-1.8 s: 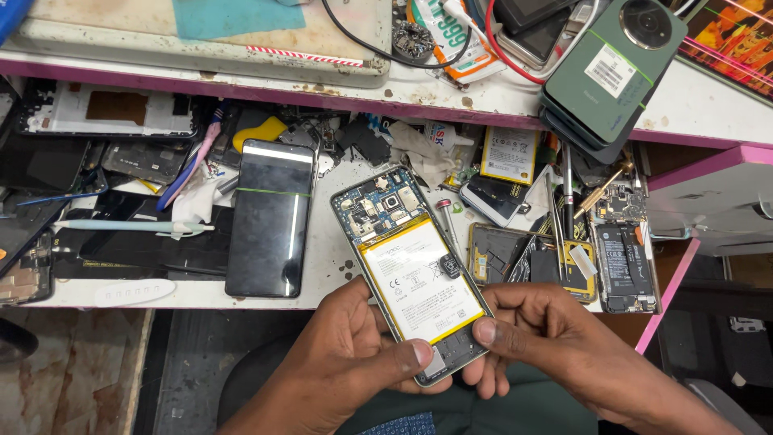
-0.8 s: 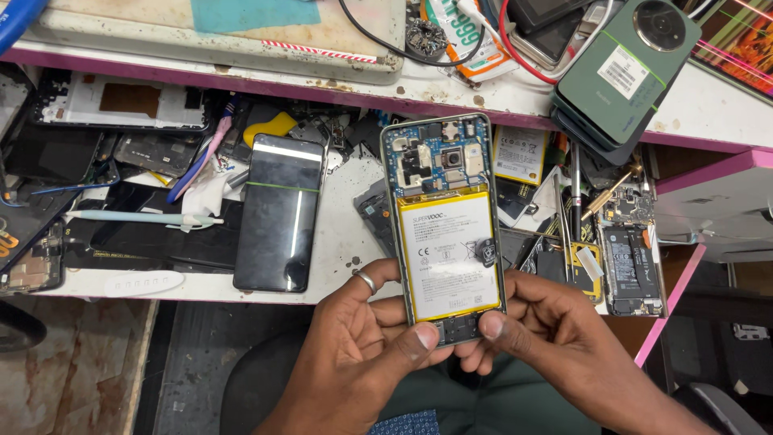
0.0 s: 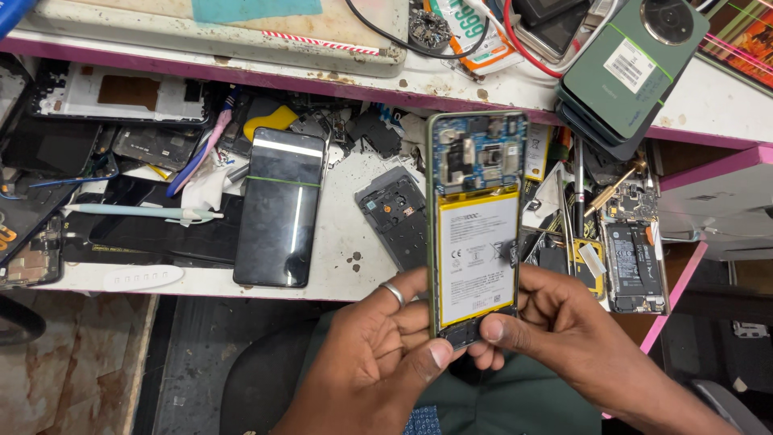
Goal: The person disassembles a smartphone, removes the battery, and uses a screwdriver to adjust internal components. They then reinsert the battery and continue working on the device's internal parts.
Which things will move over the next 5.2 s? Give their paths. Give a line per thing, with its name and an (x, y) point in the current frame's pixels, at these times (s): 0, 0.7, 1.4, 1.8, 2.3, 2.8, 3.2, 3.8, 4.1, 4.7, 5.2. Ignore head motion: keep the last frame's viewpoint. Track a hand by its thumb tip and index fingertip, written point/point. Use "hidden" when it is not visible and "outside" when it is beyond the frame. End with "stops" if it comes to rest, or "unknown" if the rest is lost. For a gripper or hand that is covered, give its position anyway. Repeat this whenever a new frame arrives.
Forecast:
opened smartphone with white and yellow battery: (476, 232) (474, 241) (456, 233) (451, 233) (446, 239) (435, 257) (439, 269) (452, 261) (453, 260) (401, 277) (435, 345)
left hand: (458, 349)/(458, 271) (446, 352)/(451, 275) (439, 334)/(433, 273) (436, 334)/(429, 270) (434, 328)/(427, 270) (440, 328)/(420, 272) (445, 339)/(421, 284) (456, 348)/(436, 282) (460, 352)/(436, 286) (471, 371)/(463, 303) (408, 295)/(431, 290)
right hand: (488, 324)/(478, 315) (478, 331)/(471, 323) (502, 335)/(467, 324) (496, 342)/(458, 311) (494, 328)/(456, 316) (481, 339)/(449, 343) (476, 340)/(449, 343) (479, 366)/(449, 345) (480, 362)/(448, 341) (487, 345)/(472, 333) (591, 360)/(554, 353)

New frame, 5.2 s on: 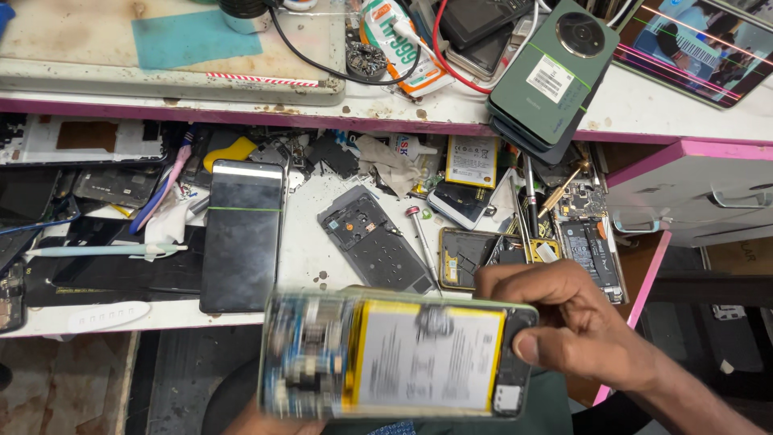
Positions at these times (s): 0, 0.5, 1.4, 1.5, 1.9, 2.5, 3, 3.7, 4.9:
opened smartphone with white and yellow battery: (399, 356) (454, 412) (404, 401) (406, 399) (415, 400) (406, 393) (393, 390) (382, 384) (371, 378)
silver precision screwdriver with pink cap: (425, 248) (425, 248) (425, 248) (425, 248) (425, 248) (430, 216) (440, 221) (449, 232) (446, 227)
left hand: (373, 311)/(398, 303) (453, 401)/(431, 374) (419, 358)/(415, 344) (421, 358)/(417, 358) (425, 378)/(424, 366) (416, 360)/(421, 357) (402, 345)/(410, 337) (390, 327)/(395, 333) (378, 314)/(382, 322)
right hand: (532, 354)/(507, 351) (449, 389)/(480, 393) (521, 205)/(517, 226) (545, 185)/(544, 204) (439, 249)/(441, 227) (435, 228)/(435, 194) (442, 230)/(447, 187) (435, 244)/(457, 211) (433, 238)/(457, 209)

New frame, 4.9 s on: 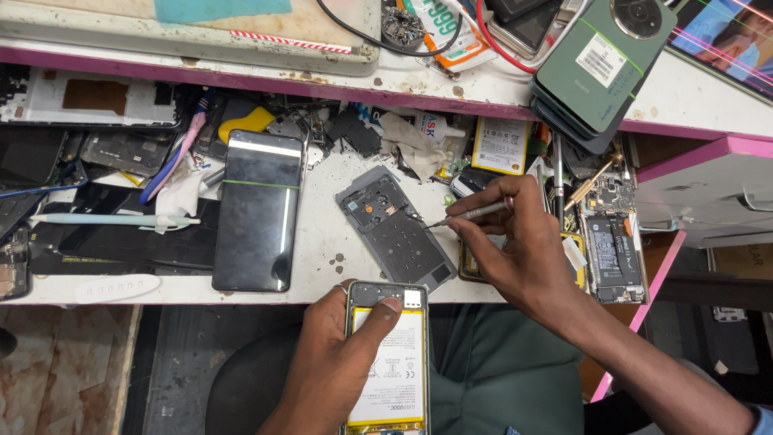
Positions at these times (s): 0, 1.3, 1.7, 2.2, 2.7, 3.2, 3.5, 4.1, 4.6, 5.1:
opened smartphone with white and yellow battery: (386, 367) (385, 369) (386, 370) (387, 370) (388, 368) (386, 353) (392, 327) (384, 315) (378, 317) (376, 318)
silver precision screwdriver with pink cap: (473, 214) (461, 222) (458, 221) (454, 221) (469, 207) (474, 199) (475, 171) (502, 33) (514, 33) (512, 42)
left hand: (397, 301)/(399, 309) (395, 302)/(397, 313) (396, 304)/(396, 314) (397, 300)/(397, 315) (398, 302)/(398, 306) (393, 298)/(397, 297) (394, 318)/(391, 307) (387, 309)/(381, 299) stops
right hand: (458, 225)/(488, 196) (448, 233)/(472, 209) (450, 230)/(475, 210) (449, 228)/(466, 213) (463, 213)/(481, 199) (470, 204)/(493, 189) (498, 182)/(544, 169) (496, 16)/(528, 13) (511, 12)/(543, 13) (510, 23)/(545, 20)

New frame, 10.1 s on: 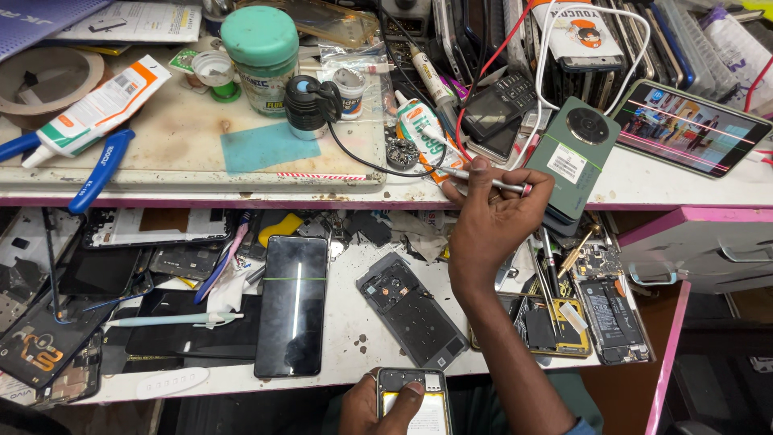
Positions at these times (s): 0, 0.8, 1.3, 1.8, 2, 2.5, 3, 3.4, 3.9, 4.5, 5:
right hand: (483, 161)/(503, 176) (484, 160)/(505, 175) (483, 161)/(504, 174) (482, 161)/(503, 174) (481, 164)/(503, 177) (478, 168)/(502, 176) (477, 168)/(502, 175) (466, 178)/(503, 173) (469, 171)/(502, 175) stops

